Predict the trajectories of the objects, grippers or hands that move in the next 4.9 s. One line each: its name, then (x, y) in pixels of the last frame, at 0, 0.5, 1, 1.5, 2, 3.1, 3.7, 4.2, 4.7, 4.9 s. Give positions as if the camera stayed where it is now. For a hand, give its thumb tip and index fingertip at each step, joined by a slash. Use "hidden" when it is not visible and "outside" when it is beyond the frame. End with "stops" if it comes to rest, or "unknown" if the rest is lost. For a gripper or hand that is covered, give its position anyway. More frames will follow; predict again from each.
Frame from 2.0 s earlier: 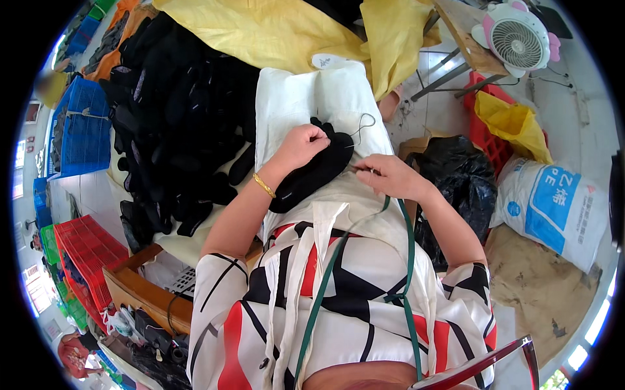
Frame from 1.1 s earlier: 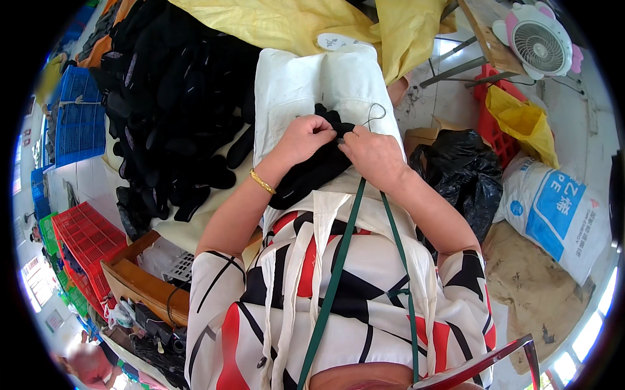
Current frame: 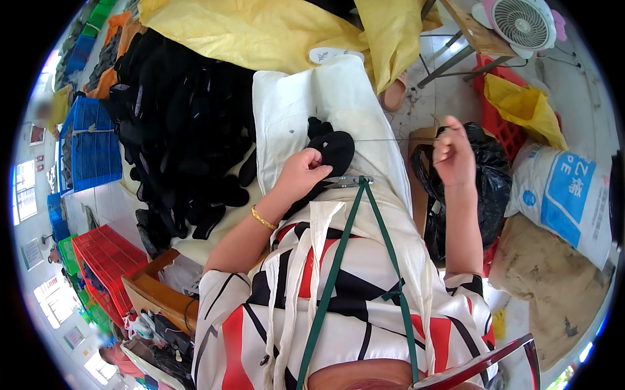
black fabric slipper: (322, 164) (301, 153) (291, 161) (290, 153) (281, 121) (294, 112) hidden hidden hidden hidden
needle with black thread: (400, 139) (352, 141) (389, 151) hidden hidden hidden (306, 44) (334, 83) (319, 84) (318, 84)
small black fabric bow: hidden hidden hidden hidden hidden hidden hidden (317, 120) (292, 117) (297, 112)
left hand: (328, 169)/(320, 168) (306, 177)/(304, 168) (297, 175)/(303, 160) (285, 145)/(295, 158) (320, 159)/(300, 126) (318, 155)/(312, 148) (294, 137)/(294, 132) (322, 138)/(317, 129) (284, 112)/(283, 116) (281, 110)/(289, 116)
right hand: (450, 130)/(448, 122) (366, 141)/(361, 145) (324, 151)/(336, 158) (324, 138)/(333, 149) (307, 72)/(300, 93) (304, 121)/(307, 123) (316, 41)/(313, 52) (349, 93)/(344, 104) (312, 122)/(313, 124) (309, 117)/(310, 112)

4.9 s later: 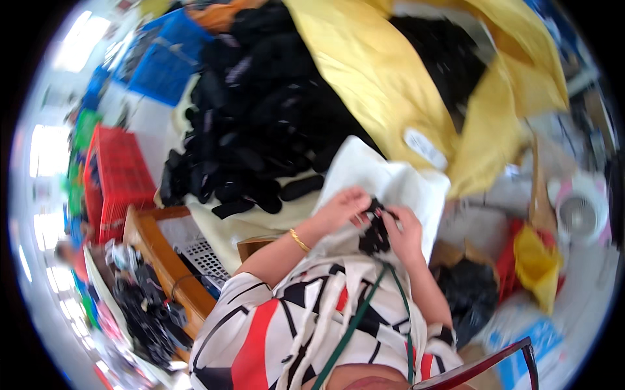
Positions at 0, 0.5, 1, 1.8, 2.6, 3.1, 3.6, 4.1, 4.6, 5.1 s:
small metal thread snips: (376, 262) (376, 262) (376, 262) hidden (375, 218) (376, 217) (370, 241) stops
needle with black thread: (404, 185) (401, 184) (398, 182) (409, 201) (409, 191) (410, 191) (410, 191) (411, 193) (409, 203) (404, 204)
small black fabric bow: (376, 207) (385, 190) (374, 204) (362, 200) (365, 209) (367, 210) (370, 220) (370, 221) (368, 239) (367, 245)
left hand: (367, 199)/(369, 204) (365, 192)/(370, 192) (376, 203)/(375, 204) (361, 197)/(359, 202) (364, 204)/(361, 211) (366, 204)/(366, 212) (371, 225)/(367, 217) (366, 227)/(369, 220) (353, 230)/(367, 230) (357, 238)/(368, 237)
right hand: (382, 217)/(385, 212) (396, 199)/(391, 202) (384, 206)/(378, 210) (372, 261)/(379, 260) (375, 227)/(385, 223) (375, 225)/(384, 224) (379, 220)/(383, 214) (399, 220)/(396, 215) (385, 245)/(381, 239) (379, 248)/(375, 246)

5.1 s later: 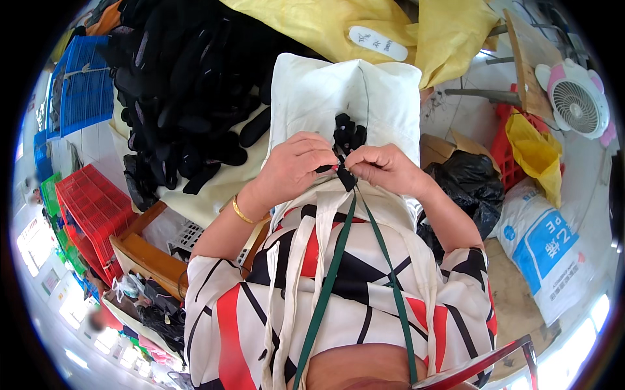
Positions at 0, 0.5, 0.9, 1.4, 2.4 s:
needle with black thread: (368, 107) (346, 109) (348, 109) (348, 109) (378, 121)
small black fabric bow: (338, 171) (338, 177) (337, 177) (336, 171) (318, 152)
left hand: (323, 165)/(334, 161) (332, 175)/(336, 168) (333, 180)/(334, 169) (336, 175)/(335, 166) (327, 157)/(326, 152)
right hand: (354, 169)/(348, 168) (350, 175)/(348, 179) (352, 178)/(346, 180) (342, 170)/(337, 157) (419, 118)/(416, 112)

